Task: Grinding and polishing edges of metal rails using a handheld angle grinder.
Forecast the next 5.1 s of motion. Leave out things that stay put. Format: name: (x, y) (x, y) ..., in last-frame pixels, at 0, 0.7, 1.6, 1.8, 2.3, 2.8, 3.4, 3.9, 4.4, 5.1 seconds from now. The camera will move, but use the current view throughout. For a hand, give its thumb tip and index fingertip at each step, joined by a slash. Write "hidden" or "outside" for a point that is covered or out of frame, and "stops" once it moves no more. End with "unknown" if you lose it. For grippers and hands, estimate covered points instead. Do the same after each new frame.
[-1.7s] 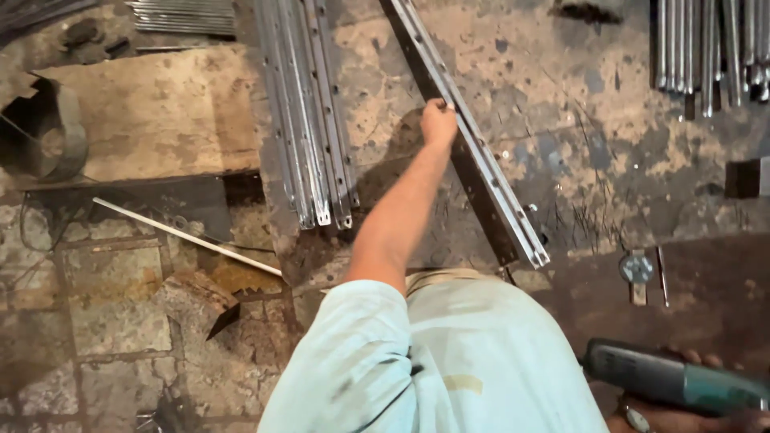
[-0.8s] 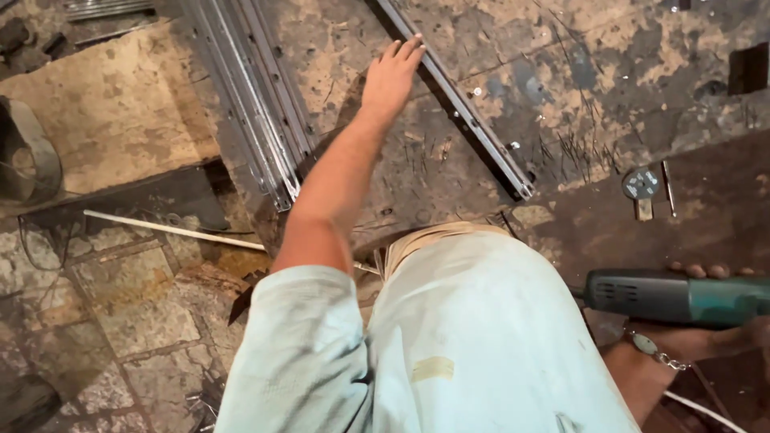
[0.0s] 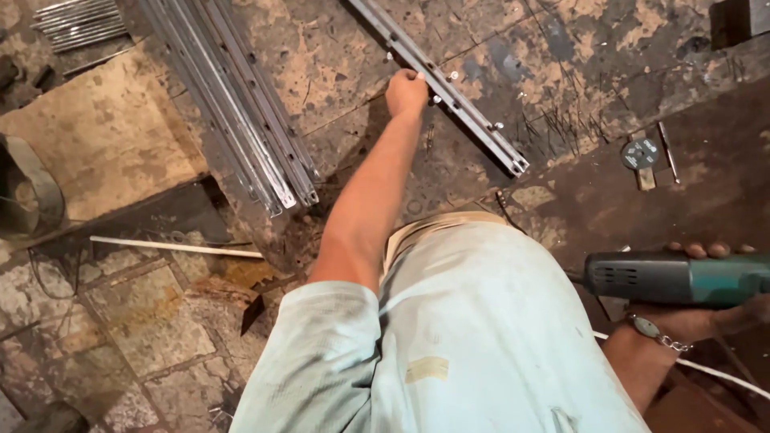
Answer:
green angle grinder with blue disc: (692, 280) (684, 270) (684, 267) (681, 267) (682, 266) (687, 262) (664, 217) (542, 204) (548, 207) (551, 210)
left hand: (423, 73)/(418, 76) (420, 71)/(418, 74) (426, 69)/(426, 72) (426, 71)/(426, 75) (451, 93)/(456, 79) (462, 109)/(473, 100) (508, 207)/(503, 193) (543, 230)/(534, 228) (540, 225)/(534, 223) (542, 223)/(530, 214)
right hand: (753, 308)/(729, 270) (746, 294)/(723, 257) (743, 294)/(723, 259) (742, 292)/(723, 258) (741, 289)/(719, 254) (740, 284)/(722, 242) (665, 212)/(677, 191) (519, 208)/(550, 209) (520, 211)/(558, 216) (524, 208)/(564, 213)

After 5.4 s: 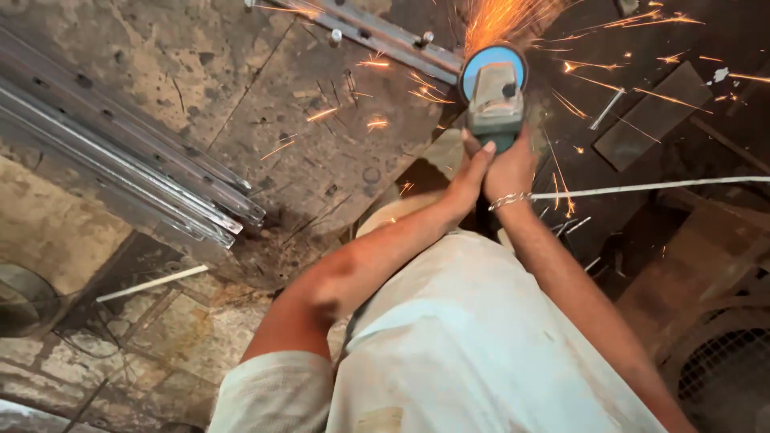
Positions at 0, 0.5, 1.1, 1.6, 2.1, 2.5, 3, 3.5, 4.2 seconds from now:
green angle grinder with blue disc: (494, 117) (503, 121) (499, 114) (497, 112) (505, 105) (504, 108) (510, 115) (501, 113) (500, 113)

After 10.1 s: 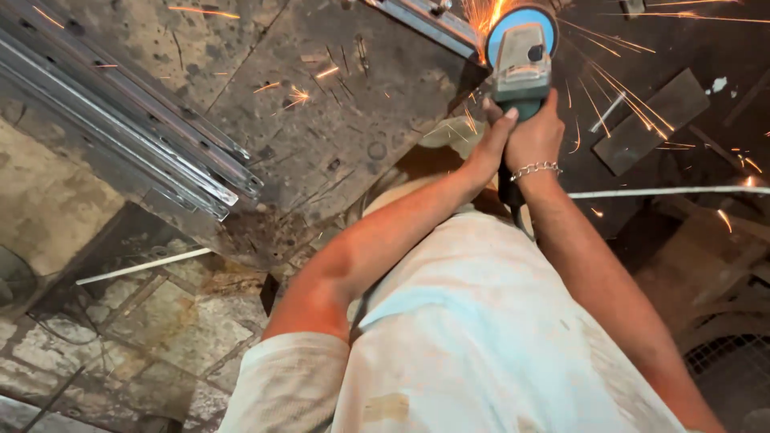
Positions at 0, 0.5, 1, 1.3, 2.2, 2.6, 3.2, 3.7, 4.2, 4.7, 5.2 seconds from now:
green angle grinder with blue disc: (522, 82) (516, 89) (523, 100) (517, 94) (517, 77) (517, 67) (510, 70) (513, 66) (517, 63) (533, 76) (515, 78)
left hand: (507, 114)/(500, 103) (511, 117)/(503, 104) (517, 131)/(508, 121) (520, 126)/(514, 116) (520, 109)/(542, 100) (518, 104)/(539, 96) (515, 103)/(541, 94) (518, 102)/(542, 95) (517, 99)/(540, 94) (531, 104)/(543, 101) (529, 97)/(529, 112)
right hand: (482, 102)/(534, 93) (487, 108)/(531, 99) (491, 120)/(537, 107) (488, 121)/(532, 98) (500, 109)/(538, 80) (493, 102)/(537, 75) (507, 99)/(535, 77) (488, 103)/(533, 75) (490, 97)/(539, 71) (503, 99)/(548, 87) (491, 93)/(507, 98)

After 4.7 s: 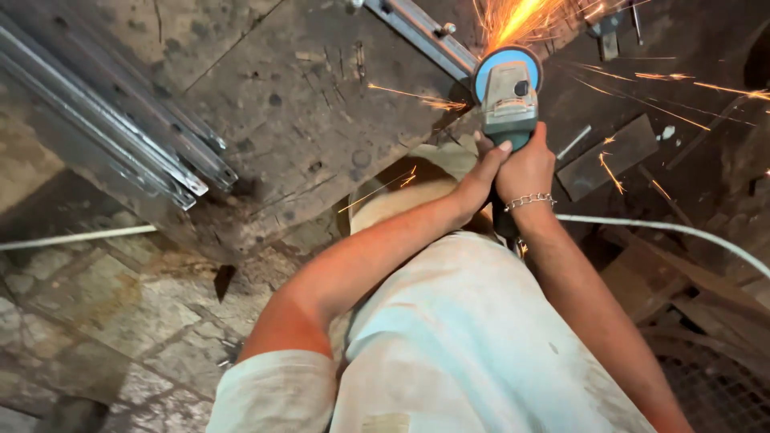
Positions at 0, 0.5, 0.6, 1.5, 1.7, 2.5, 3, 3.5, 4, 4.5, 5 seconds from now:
green angle grinder with blue disc: (509, 115) (492, 114) (494, 114) (539, 132) (547, 131) (538, 115) (545, 112) (548, 115) (549, 115) (547, 114) (554, 114)
left hand: (504, 142)/(515, 138) (503, 136)/(501, 147) (504, 141)/(497, 152) (535, 154)/(518, 156) (540, 156)/(520, 153) (535, 136)/(527, 131) (535, 136)/(520, 128) (537, 139)/(521, 139) (542, 140)/(522, 140) (539, 141)/(515, 140) (541, 142)/(525, 128)
right hand: (479, 134)/(521, 128) (468, 127)/(483, 132) (471, 132)/(492, 133) (514, 140)/(540, 142) (517, 140)/(543, 148) (512, 124)/(550, 124) (517, 119)/(549, 120) (519, 118)/(543, 117) (519, 118)/(539, 122) (520, 119)/(533, 124) (522, 121)/(556, 126)

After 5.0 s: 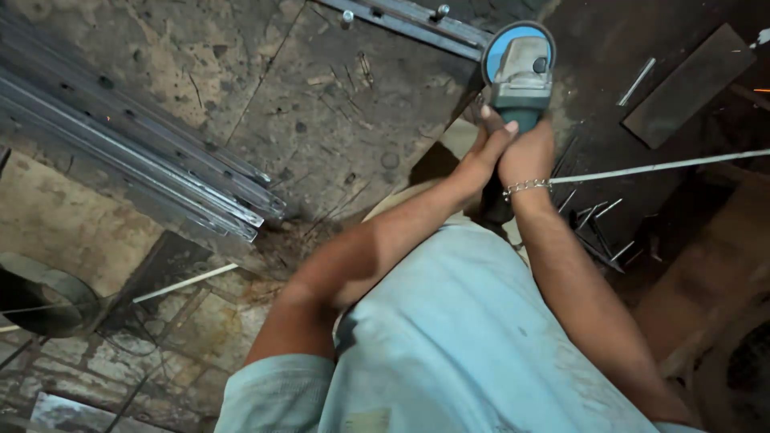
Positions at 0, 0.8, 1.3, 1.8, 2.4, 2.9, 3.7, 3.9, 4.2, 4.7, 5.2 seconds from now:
green angle grinder with blue disc: (520, 95) (516, 94) (520, 92) (516, 89) (513, 87) (518, 92) (504, 93) (506, 89) (502, 85) (500, 86) (507, 91)
left hand: (508, 128)/(502, 113) (512, 124)/(499, 129) (510, 123)/(508, 111) (511, 121)/(504, 121) (500, 122)/(518, 124) (511, 120)/(505, 118) (495, 124)/(514, 121) (492, 122)/(516, 118) (487, 121)/(515, 119) (489, 118)/(515, 121) (495, 121)/(520, 123)
right hand: (482, 113)/(526, 106) (485, 106)/(508, 104) (484, 109)/(527, 104) (483, 104)/(509, 95) (476, 107)/(528, 96) (481, 106)/(511, 96) (470, 114)/(527, 93) (471, 112)/(527, 94) (468, 114)/(523, 95) (462, 112)/(534, 89) (466, 112)/(526, 97)

